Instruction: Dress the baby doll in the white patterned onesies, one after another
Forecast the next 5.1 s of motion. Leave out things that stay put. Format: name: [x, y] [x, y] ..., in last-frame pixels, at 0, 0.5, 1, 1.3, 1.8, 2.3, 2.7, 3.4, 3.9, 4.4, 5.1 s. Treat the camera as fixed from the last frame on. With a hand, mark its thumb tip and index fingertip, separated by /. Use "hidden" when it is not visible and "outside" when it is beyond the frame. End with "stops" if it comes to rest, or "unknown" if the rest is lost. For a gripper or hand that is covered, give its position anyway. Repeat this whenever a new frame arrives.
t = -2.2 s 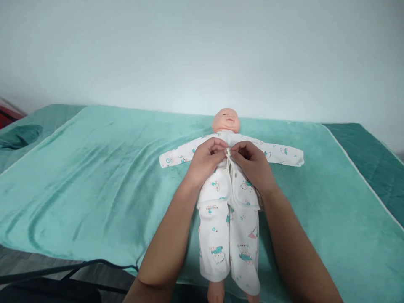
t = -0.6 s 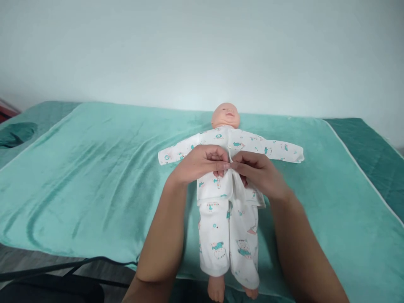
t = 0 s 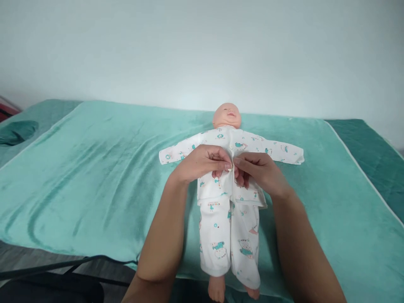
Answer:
left hand: [234, 166]/[228, 167] [234, 172]/[226, 170] [223, 173]/[226, 172] [225, 171]/[225, 164] [228, 158]/[228, 158] [216, 139]/[220, 138] [190, 158]/[194, 143] [163, 162]/[161, 147] [158, 158]/[156, 144] [161, 161]/[159, 147] [160, 180]/[160, 165]
right hand: [232, 159]/[236, 175] [234, 155]/[236, 166] [234, 155]/[237, 166] [234, 155]/[236, 166] [249, 147]/[250, 158] [236, 152]/[238, 135] [248, 184]/[243, 166] [293, 160]/[299, 156] [306, 167]/[305, 161] [305, 172]/[304, 164] [272, 245]/[267, 230]

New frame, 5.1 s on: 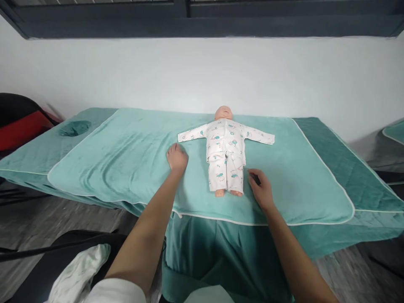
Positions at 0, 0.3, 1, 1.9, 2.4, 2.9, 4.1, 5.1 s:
left hand: [181, 154]/[179, 146] [195, 178]/[198, 171] [215, 189]/[215, 190] [207, 196]/[208, 194] [203, 153]/[203, 152] [209, 140]/[214, 142] [214, 137]/[212, 133] [213, 157]/[209, 147]
right hand: [249, 179]/[247, 174] [238, 196]/[239, 192] [227, 189]/[226, 187] [226, 194]/[226, 195] [229, 178]/[224, 171] unknown

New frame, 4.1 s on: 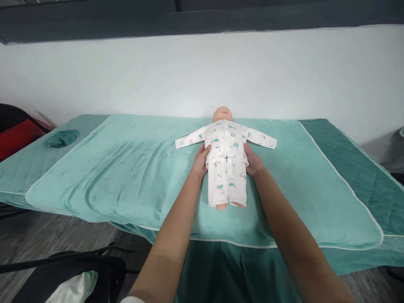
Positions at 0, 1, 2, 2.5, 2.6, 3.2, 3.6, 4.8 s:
left hand: [211, 146]/[210, 141] [211, 169]/[206, 157] [182, 157]/[179, 148] [177, 150]/[179, 144] [175, 151]/[178, 145] [177, 154]/[178, 148] [177, 157]/[179, 153] [176, 158]/[177, 153]
right hand: [242, 142]/[238, 138] [245, 168]/[250, 157] [270, 150]/[275, 147] [273, 146]/[277, 143] [276, 146]/[279, 143] [274, 147]/[274, 142] [255, 160]/[256, 154] [250, 177]/[250, 174]

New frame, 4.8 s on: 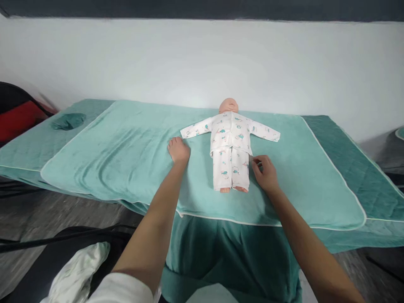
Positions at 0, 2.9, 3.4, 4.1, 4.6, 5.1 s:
cream patterned onesie: [77, 270] [205, 169] [278, 141] [285, 157] stops
left hand: [183, 145]/[183, 140] [209, 174]/[197, 154] [234, 179]/[231, 157] unknown
right hand: [254, 164]/[253, 162] [228, 207]/[233, 156] [280, 144]/[283, 135] unknown

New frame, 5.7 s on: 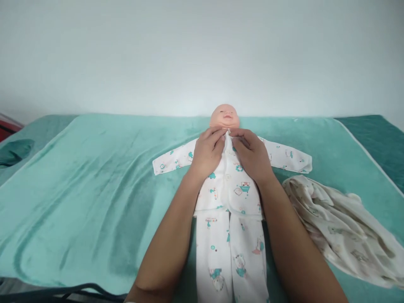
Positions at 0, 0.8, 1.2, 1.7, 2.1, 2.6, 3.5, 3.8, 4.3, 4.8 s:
left hand: [223, 136]/[231, 131] [223, 137]/[230, 133] [220, 137]/[232, 132] [221, 139]/[235, 137] [222, 141]/[231, 138] [224, 156]/[230, 149] [229, 157]/[234, 157] [230, 174]/[230, 176] [229, 181]/[224, 180] [223, 178]/[224, 180]
right hand: [237, 140]/[232, 136] [237, 139]/[231, 136] [236, 139]/[232, 131] [235, 140]/[230, 130] [238, 141]/[234, 132] [238, 160]/[231, 155] [240, 157]/[237, 160] [241, 160]/[236, 171] [232, 168]/[230, 179] [228, 175]/[226, 183]

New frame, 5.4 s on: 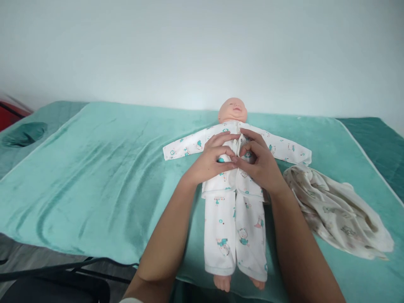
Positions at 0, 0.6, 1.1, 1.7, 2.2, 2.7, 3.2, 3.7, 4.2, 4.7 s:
left hand: [237, 165]/[236, 164] [215, 135]/[212, 135] [199, 137]/[198, 140] [211, 136]/[208, 140] [197, 134]/[199, 137] [200, 134]/[203, 129] [197, 138]/[204, 130] [192, 138]/[195, 129] stops
right hand: [233, 158]/[241, 158] [236, 150]/[245, 146] [267, 139]/[269, 144] [253, 139]/[258, 137] [270, 131]/[273, 134] [256, 135]/[249, 130] [262, 132]/[254, 129] [209, 136]/[206, 131] [204, 138]/[203, 136] [201, 142]/[203, 141]

